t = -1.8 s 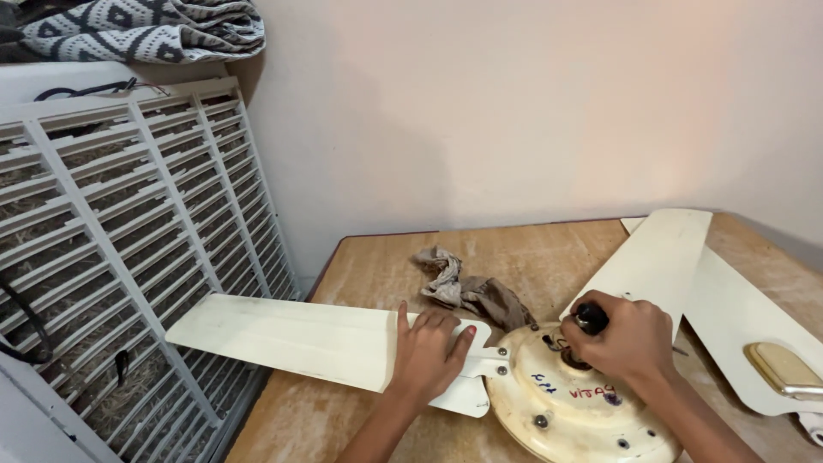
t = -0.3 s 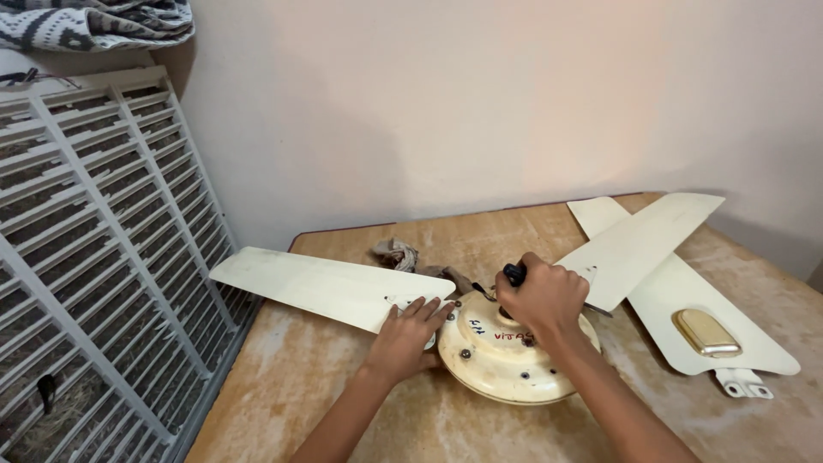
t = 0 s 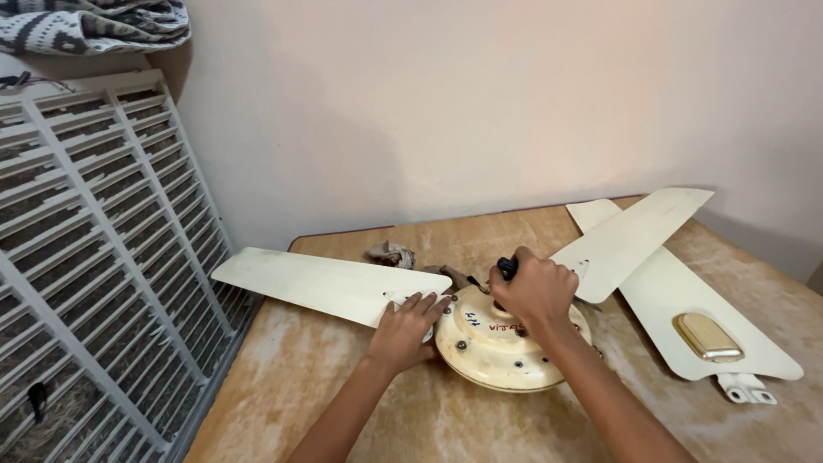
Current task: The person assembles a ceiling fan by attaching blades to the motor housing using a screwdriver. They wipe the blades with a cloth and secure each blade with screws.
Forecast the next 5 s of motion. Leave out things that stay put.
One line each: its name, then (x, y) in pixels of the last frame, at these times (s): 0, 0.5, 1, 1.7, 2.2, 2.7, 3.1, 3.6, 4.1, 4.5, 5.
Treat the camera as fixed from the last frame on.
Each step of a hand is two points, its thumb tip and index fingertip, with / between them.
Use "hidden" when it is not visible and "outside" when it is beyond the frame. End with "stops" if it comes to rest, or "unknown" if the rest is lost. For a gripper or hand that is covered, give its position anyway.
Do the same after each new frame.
cream ceiling fan motor with two attached blades: (512, 337) (505, 321) (504, 317) (505, 316) (505, 314) (502, 318) (498, 318) stops
black-handled screwdriver: (519, 273) (511, 262) (513, 260) (519, 271) (515, 278) (516, 278) (512, 276) (451, 322) (417, 355) (442, 362) (412, 397)
dirty grey-brown cloth: (409, 261) (409, 261) (409, 261) (409, 261) (418, 238) (453, 200) (398, 205) (285, 351) (285, 344) stops
left hand: (432, 351)/(445, 296) (430, 337)/(444, 284) (429, 335)/(442, 286) (425, 277)/(423, 250) (437, 242)/(418, 253) (431, 187)/(414, 179) (367, 174)/(348, 145) (288, 273)/(283, 265) (344, 277)/(348, 272) (405, 262)/(409, 256) (463, 303)/(466, 286)
right hand: (500, 268)/(518, 271) (496, 257)/(514, 260) (494, 259)/(511, 262) (480, 262)/(495, 249) (480, 267)/(485, 260) (483, 270)/(488, 261) (487, 269)/(489, 249) (415, 318)/(406, 302) (390, 366)/(386, 352) (399, 367)/(423, 352) (396, 405)/(414, 392)

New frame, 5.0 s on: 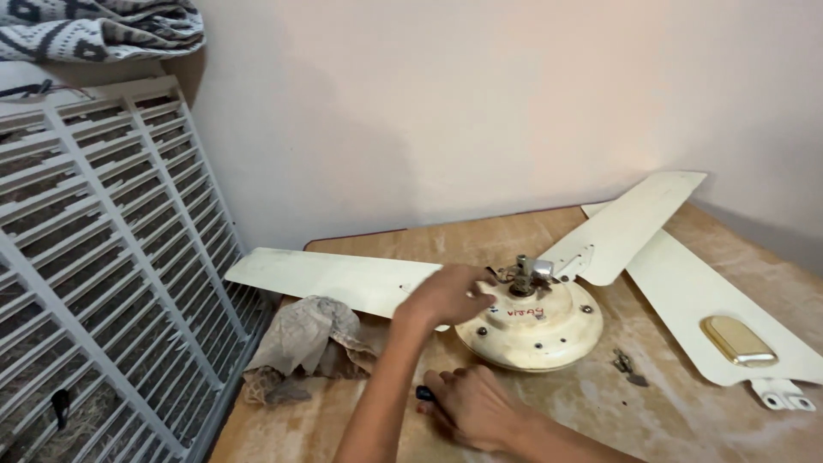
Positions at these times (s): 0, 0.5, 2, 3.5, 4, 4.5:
black-handled screwdriver: (440, 399) hidden (480, 402) stops
cream fan blade with gold ornament: (697, 296) (697, 296) (697, 296) (701, 300) (724, 308) outside
left hand: (488, 302)/(490, 285) (528, 321)/(529, 291) (573, 342)/(580, 329) (590, 346)/(599, 330) (591, 349)/(601, 336) (597, 338)/(603, 308)
right hand: (424, 407)/(441, 394) (445, 417)/(440, 400) (658, 356)/(656, 348) (753, 316)/(791, 344) (821, 323)/outside outside

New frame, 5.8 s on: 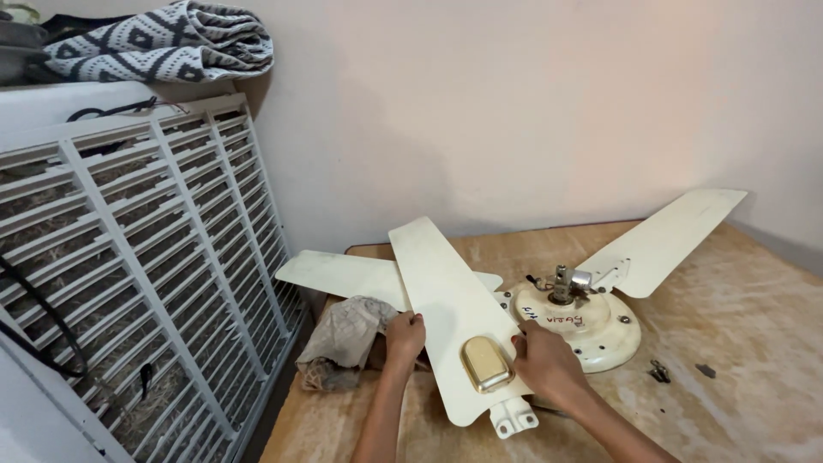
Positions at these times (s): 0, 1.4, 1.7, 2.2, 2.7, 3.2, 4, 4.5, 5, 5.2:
dirty grey-brown cloth: (347, 341) (460, 310) (564, 339) (701, 407) (781, 357) outside (778, 448) outside (718, 356) (660, 358)
small dark scrap: (706, 370) (706, 370) (706, 370) outside outside hidden hidden hidden hidden hidden
left hand: (418, 315)/(423, 330) (440, 302)/(440, 277) (547, 349)/(549, 322) (654, 399)/(666, 386) (714, 378)/(709, 338) (817, 421)/(809, 404) (690, 401)/(700, 396) (672, 385)/(695, 379) (651, 310)/(647, 309) (528, 311)/(513, 294)
right hand: (520, 345)/(525, 339) (496, 360)/(526, 288) (574, 375)/(566, 296) (738, 436)/(695, 384) (787, 366)/(773, 321) outside (805, 456)/(764, 390) outside (727, 361)/(748, 310) (661, 362)/(672, 305)

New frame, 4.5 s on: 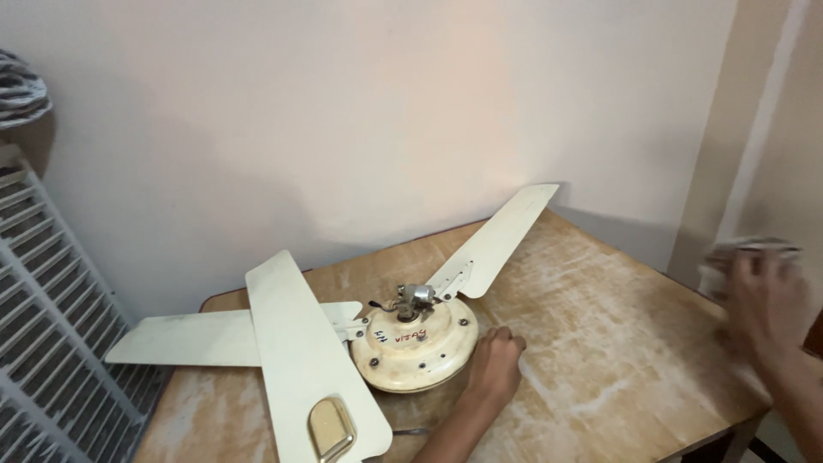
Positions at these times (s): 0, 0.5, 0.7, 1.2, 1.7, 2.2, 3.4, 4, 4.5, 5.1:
dirty grey-brown cloth: (746, 283) (516, 331) (458, 352) (310, 396) (271, 425) (245, 330) (275, 376) (269, 432) (314, 419) (490, 298)
cream fan blade with gold ornament: (309, 360) (309, 360) (309, 360) (309, 364) (261, 326) (275, 285) (350, 301) (267, 292) (210, 306) (250, 325)
left hand: (504, 361)/(520, 351) (453, 307)/(453, 306) (357, 335)/(343, 320) (279, 372)/(281, 374) (233, 354)/(241, 357) (234, 350)/(248, 331) (277, 355)/(296, 339) (224, 355)/(236, 336) (178, 363)/(192, 344) (203, 362)/(220, 346)
right hand: (719, 288)/(742, 265) (528, 332)/(534, 285) (475, 350)/(472, 297) (359, 399)/(333, 355) (330, 435)/(295, 405) (294, 340)/(273, 321) (327, 381)/(308, 373) (333, 451)/(306, 439) (364, 447)/(338, 438) (522, 314)/(499, 276)

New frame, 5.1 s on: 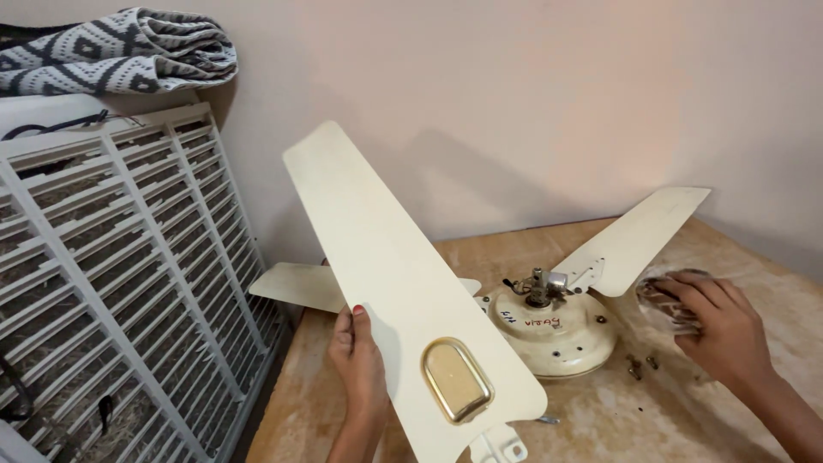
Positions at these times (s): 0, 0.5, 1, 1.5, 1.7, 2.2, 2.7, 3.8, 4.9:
dirty grey-brown cloth: (671, 304) (486, 343) (341, 444) (394, 419) stops
cream fan blade with gold ornament: (395, 286) (355, 280) (327, 272) (421, 261) (507, 256) (678, 277) (724, 361) (721, 394) (725, 408)
left hand: (359, 310)/(371, 300) (316, 305)/(332, 294) (289, 306)/(303, 292) (381, 293)/(394, 276) (439, 258)/(454, 235) (529, 281)/(601, 282) (570, 334)/(617, 344) (530, 387)/(546, 348) (571, 397)/(580, 345)
right hand: (683, 330)/(664, 283) (480, 369)/(493, 327) (413, 371)/(420, 309) (499, 369)/(485, 357) (556, 319)/(547, 309) (706, 235)/(630, 203) (651, 291)/(611, 245) (663, 329)/(636, 320) (670, 331)/(639, 315)

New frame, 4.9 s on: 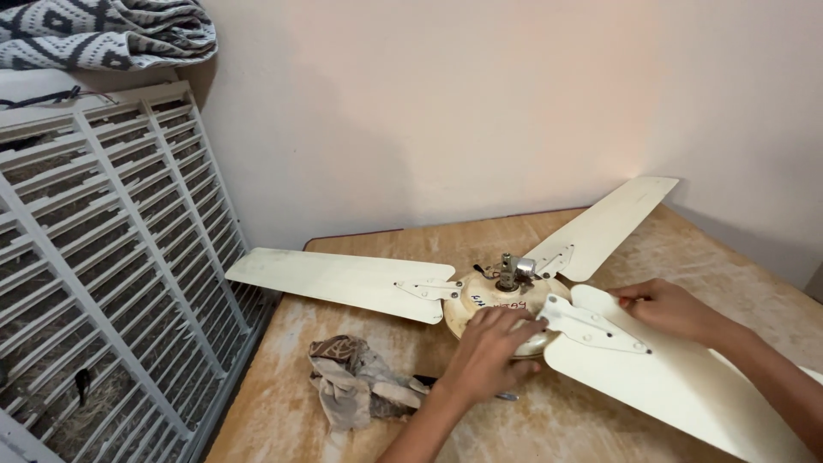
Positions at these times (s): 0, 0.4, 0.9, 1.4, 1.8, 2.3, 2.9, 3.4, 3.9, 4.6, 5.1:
cream fan blade with gold ornament: (682, 383) (664, 372) (655, 402) (661, 420) (657, 425) (635, 432) (604, 428) (579, 421) (564, 420) (580, 413) (576, 408)
left hand: (536, 372)/(546, 322) (544, 356)/(558, 320) (542, 367)/(563, 336) (563, 382)/(580, 354) (563, 386)/(577, 360) (544, 429)/(568, 360) (530, 407)/(563, 365) (514, 390)/(551, 359) (523, 393)/(564, 367) (593, 392)/(602, 375) (597, 393)/(607, 379)
right hand: (635, 311)/(608, 296) (619, 286)/(607, 282) (608, 316)/(593, 310) (611, 336)/(597, 326) (618, 351)/(597, 333) (612, 362)/(593, 327) (607, 372)/(595, 331) (599, 369)/(591, 329) (589, 369)/(595, 343) (628, 350)/(615, 318) (597, 361)/(593, 354)

